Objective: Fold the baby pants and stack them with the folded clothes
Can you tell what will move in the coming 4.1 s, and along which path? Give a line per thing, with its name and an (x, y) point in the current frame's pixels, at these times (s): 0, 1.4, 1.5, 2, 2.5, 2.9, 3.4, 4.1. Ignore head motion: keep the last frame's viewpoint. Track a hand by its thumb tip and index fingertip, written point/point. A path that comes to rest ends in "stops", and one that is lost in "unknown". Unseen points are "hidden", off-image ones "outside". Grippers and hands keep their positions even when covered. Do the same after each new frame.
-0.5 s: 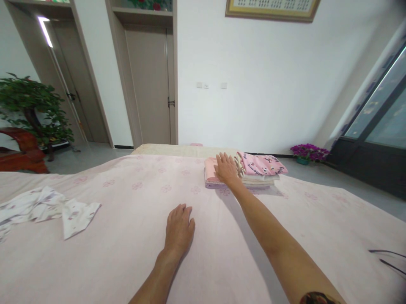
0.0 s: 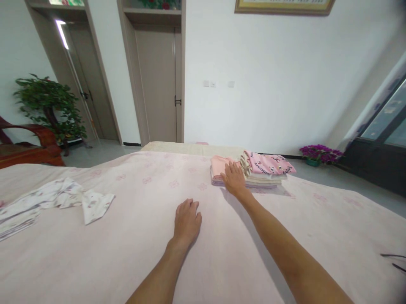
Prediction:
white printed baby pants: (56, 194) (45, 224) (47, 239) (174, 271) (168, 253) outside outside (203, 296)
left hand: (197, 213)/(198, 204) (149, 203)/(152, 195) (165, 213)/(168, 205) (168, 217)/(173, 205) (142, 206)/(144, 201) (177, 205)/(170, 211) (228, 274)/(219, 274) (163, 214)/(163, 207)
right hand: (223, 175)/(225, 166) (244, 237)/(240, 222) (244, 237)/(240, 222) (245, 237)/(241, 222) (245, 237)/(240, 222) (246, 237)/(241, 223) (226, 272)/(219, 247) (250, 271)/(237, 259)

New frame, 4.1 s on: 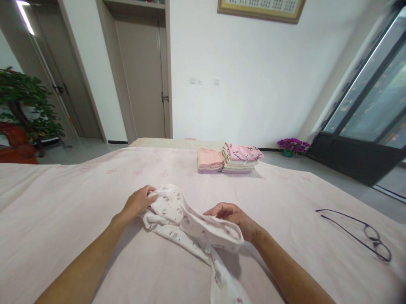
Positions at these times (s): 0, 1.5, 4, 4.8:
white printed baby pants: (185, 221) (236, 234) (227, 197) (229, 196)
left hand: (156, 195)/(156, 191) (201, 231)/(208, 223) (146, 184)/(144, 181) (233, 241)/(239, 223)
right hand: (221, 219)/(213, 215) (271, 196)/(270, 193) (257, 189)/(258, 187) (263, 197)/(264, 189)

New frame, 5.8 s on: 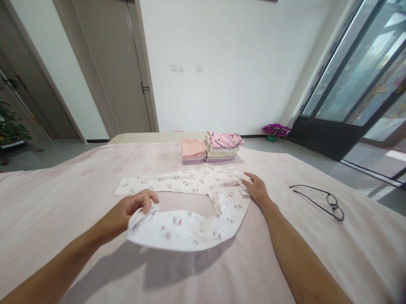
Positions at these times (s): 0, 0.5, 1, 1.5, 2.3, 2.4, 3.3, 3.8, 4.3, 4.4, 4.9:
white printed baby pants: (219, 194) (204, 199) (203, 198) (207, 193) (204, 193) (204, 194) (195, 199) (195, 195) (201, 196) stops
left hand: (152, 216)/(141, 217) (110, 223)/(112, 225) (128, 181)/(122, 185) (132, 169)/(128, 169) (144, 219)/(146, 215) (141, 222)/(142, 218) (112, 239)/(104, 245) (179, 235)/(183, 218) (188, 253)/(197, 225) stops
right hand: (243, 180)/(245, 174) (247, 188)/(245, 184) (232, 170)/(237, 175) (235, 166)/(237, 168) (238, 177)/(243, 174) (238, 178)/(243, 174) (205, 204)/(199, 200) (203, 214)/(194, 207) (221, 196)/(221, 184) (227, 193)/(229, 182) (229, 190)/(229, 179)

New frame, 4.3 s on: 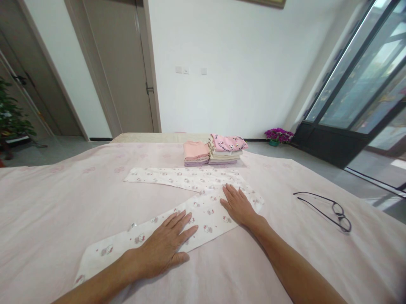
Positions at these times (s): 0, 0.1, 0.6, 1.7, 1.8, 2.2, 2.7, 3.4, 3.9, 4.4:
left hand: (189, 260)/(199, 230) (189, 261)/(199, 230) (188, 260)/(199, 230) (154, 186)/(157, 183) (152, 184)/(153, 184) (159, 185)/(161, 181) (157, 183)/(160, 178) (152, 176)/(150, 170) (140, 170)/(141, 167) (136, 170)/(134, 167)
right hand: (223, 200)/(224, 188) (230, 197)/(231, 186) (232, 195)/(232, 183) (233, 194)/(233, 185) (233, 194)/(233, 185) (232, 193)/(232, 184) (210, 180)/(207, 176) (222, 177)/(223, 171) (224, 175)/(224, 171) (234, 174)/(238, 168)

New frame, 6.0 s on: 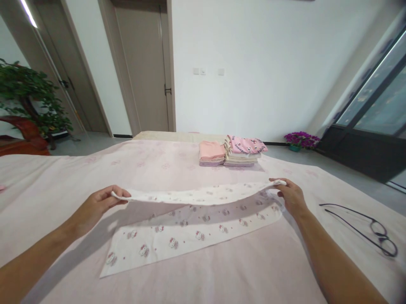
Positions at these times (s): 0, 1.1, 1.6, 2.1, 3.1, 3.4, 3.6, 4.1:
white printed baby pants: (203, 215) (201, 223) (198, 222) (187, 204) (172, 202) stops
left hand: (123, 196)/(119, 199) (118, 231)/(116, 229) (126, 218)/(124, 210) (120, 189)/(118, 182) (197, 191)/(197, 191) (202, 191)/(198, 193) (205, 190)/(201, 196) (203, 185)/(205, 183)
right hand: (273, 184)/(271, 180) (271, 190)/(272, 194) (265, 192)/(268, 190) (253, 189)/(255, 184) (234, 192)/(232, 187) stops

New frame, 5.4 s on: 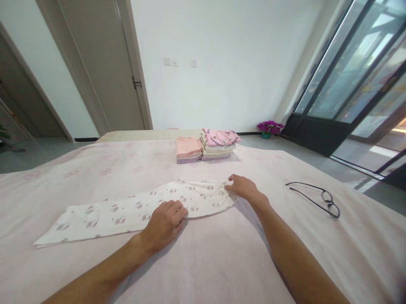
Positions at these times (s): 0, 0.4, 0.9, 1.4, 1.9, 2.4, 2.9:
left hand: (182, 217)/(185, 218) (178, 213)/(181, 214) (177, 212)/(181, 212) (173, 214)/(180, 212) (173, 213)/(181, 211) (171, 205)/(177, 204) (171, 212)/(178, 214)
right hand: (227, 187)/(229, 181) (227, 185)/(229, 178) (230, 187)/(227, 177) (229, 193)/(229, 181) (231, 194)/(227, 179) (229, 182)/(228, 167) (231, 191)/(226, 177)

